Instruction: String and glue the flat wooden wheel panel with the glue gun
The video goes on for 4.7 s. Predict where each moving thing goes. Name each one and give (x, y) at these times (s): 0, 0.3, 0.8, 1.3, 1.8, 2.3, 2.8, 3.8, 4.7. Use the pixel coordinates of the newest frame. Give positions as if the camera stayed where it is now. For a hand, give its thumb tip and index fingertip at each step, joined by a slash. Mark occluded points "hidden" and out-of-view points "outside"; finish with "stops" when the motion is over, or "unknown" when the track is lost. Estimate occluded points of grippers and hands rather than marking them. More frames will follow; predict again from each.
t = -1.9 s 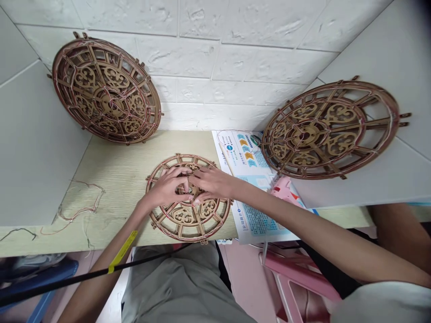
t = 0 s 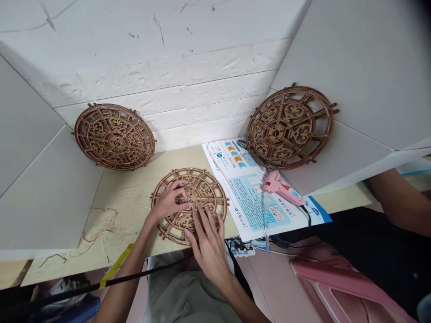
right hand: (188, 232)/(191, 210) (187, 231)/(192, 210) (190, 227)/(192, 210) (206, 214)/(203, 212) (193, 208)/(212, 207) (197, 211)/(207, 207) (198, 200)/(203, 205) (197, 227)/(192, 212) (197, 227)/(193, 213)

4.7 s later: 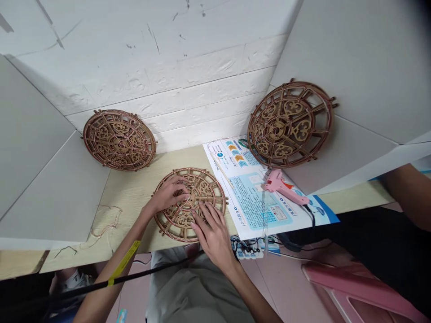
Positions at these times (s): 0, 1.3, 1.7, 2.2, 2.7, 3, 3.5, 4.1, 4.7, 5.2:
pink hot glue gun: (281, 186) (275, 188) (288, 201) (266, 213) (236, 208) (232, 206) (232, 208) (212, 209) stops
left hand: (189, 195)/(187, 195) (184, 199)/(187, 199) (187, 203)/(186, 198) (185, 199)/(187, 197) (188, 203)/(189, 202) (190, 204)/(191, 198) (186, 202)/(190, 199) (190, 202)/(190, 201) stops
right hand: (194, 224)/(192, 211) (283, 200)/(280, 186) (285, 212)/(292, 198) (253, 223)/(260, 219) (225, 222)/(228, 217) (223, 226)/(232, 218) (229, 223)/(235, 225) (213, 217)/(221, 226) (212, 217)/(214, 227) (213, 217)/(214, 225)

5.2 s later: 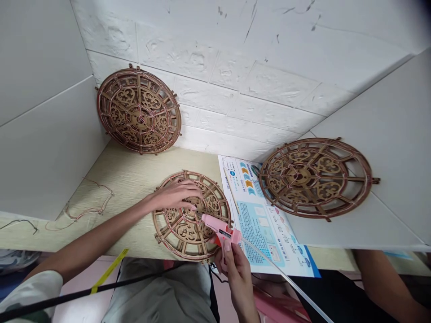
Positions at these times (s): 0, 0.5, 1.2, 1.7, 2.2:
round wooden lattice wheel panel: (193, 212) (193, 212) (190, 210) (192, 211) (185, 206)
pink hot glue gun: (224, 232) (227, 232) (247, 230) (247, 227) (292, 224)
left hand: (196, 210)/(202, 202) (196, 211)/(203, 199) (171, 189)/(162, 184) (170, 184)/(165, 180) (165, 181)/(161, 180)
right hand: (226, 241)/(217, 246) (230, 242)/(221, 244) (239, 240)/(230, 234) (245, 238)/(233, 226) (279, 236)/(275, 219)

